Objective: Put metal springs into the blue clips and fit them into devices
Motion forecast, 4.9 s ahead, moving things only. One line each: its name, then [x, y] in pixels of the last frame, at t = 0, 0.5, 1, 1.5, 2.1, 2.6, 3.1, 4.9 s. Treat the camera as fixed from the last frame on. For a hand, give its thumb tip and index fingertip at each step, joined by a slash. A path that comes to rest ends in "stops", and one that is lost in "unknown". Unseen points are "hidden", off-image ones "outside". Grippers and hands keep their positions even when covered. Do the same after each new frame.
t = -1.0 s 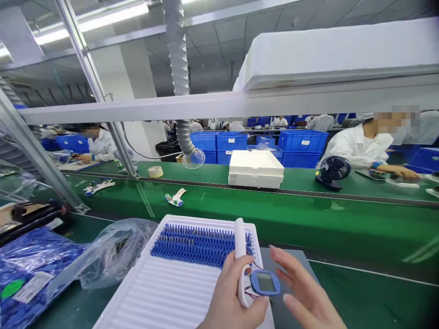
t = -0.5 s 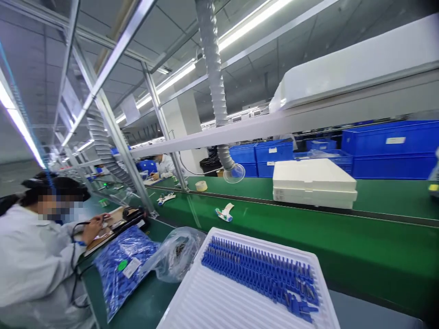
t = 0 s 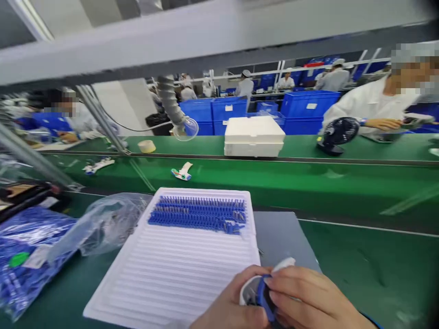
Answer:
white and blue thermometer device: [264, 292] [260, 302] [261, 301] [269, 323] [259, 292] [258, 283] [254, 285] [244, 186]
left hand: [269, 325]/[276, 277] [263, 320]/[277, 282] [266, 322]/[276, 280] outside/[290, 313] [258, 318]/[267, 270] outside/[259, 261] outside/[258, 262] [254, 287]/[229, 241]
right hand: [293, 323]/[275, 307] [286, 318]/[272, 304] [290, 320]/[276, 311] [289, 310]/[288, 314] [300, 317]/[298, 323] [272, 280]/[258, 263] [264, 285]/[261, 282] [249, 206]/[247, 198]

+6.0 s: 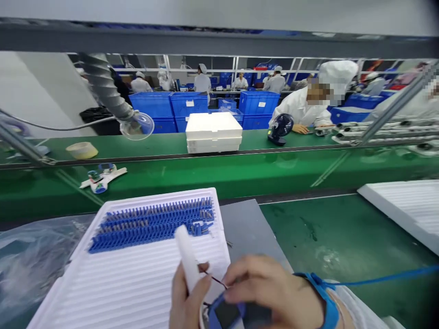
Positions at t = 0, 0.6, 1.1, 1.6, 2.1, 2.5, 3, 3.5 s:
white and blue thermometer device: [209, 302] [222, 308] [198, 312] [198, 326] [197, 318] [197, 301] [203, 304] [200, 303]
left hand: [212, 294]/[207, 264] [228, 308]/[227, 278] outside/[234, 285] outside/[244, 297] outside/[235, 287] outside/[214, 265] outside/[221, 270] outside/[224, 269]
right hand: [243, 323]/[224, 297] outside outside/[225, 328] [242, 306]/[242, 324] [244, 318]/[245, 328] [224, 292]/[214, 280] [231, 304]/[225, 287] [223, 310]/[227, 287]

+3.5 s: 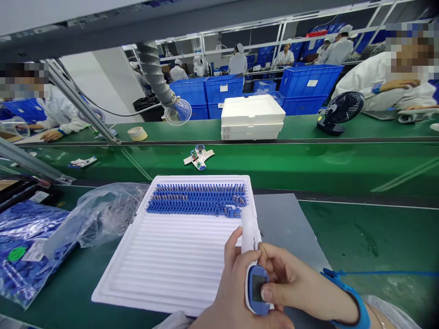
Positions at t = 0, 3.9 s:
white and blue thermometer device: [200, 158] [244, 280]
left hand: outside/[264, 255] [252, 314]/[262, 253]

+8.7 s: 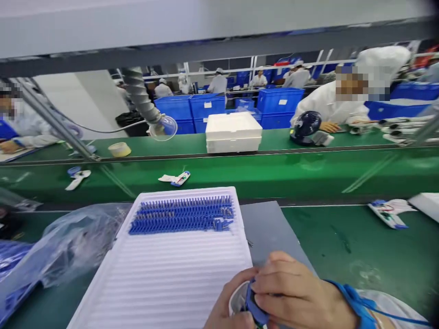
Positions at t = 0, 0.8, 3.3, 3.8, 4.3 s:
white and blue thermometer device: [176, 179] [176, 179] hidden hidden [236, 299]
right hand: [271, 323]/[255, 305] [275, 301]/[273, 307] unknown

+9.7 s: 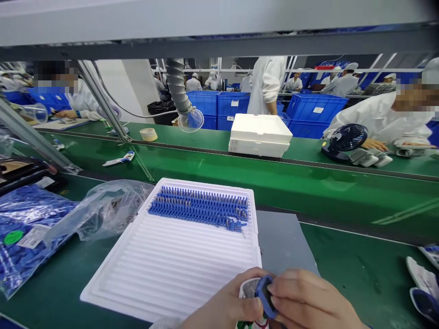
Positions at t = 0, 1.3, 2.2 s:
left hand: [264, 311]/[280, 286] outside/[271, 267] [280, 320]/[263, 263]
right hand: [286, 321]/[272, 310] [274, 286]/[264, 282] [265, 282]/[269, 290]

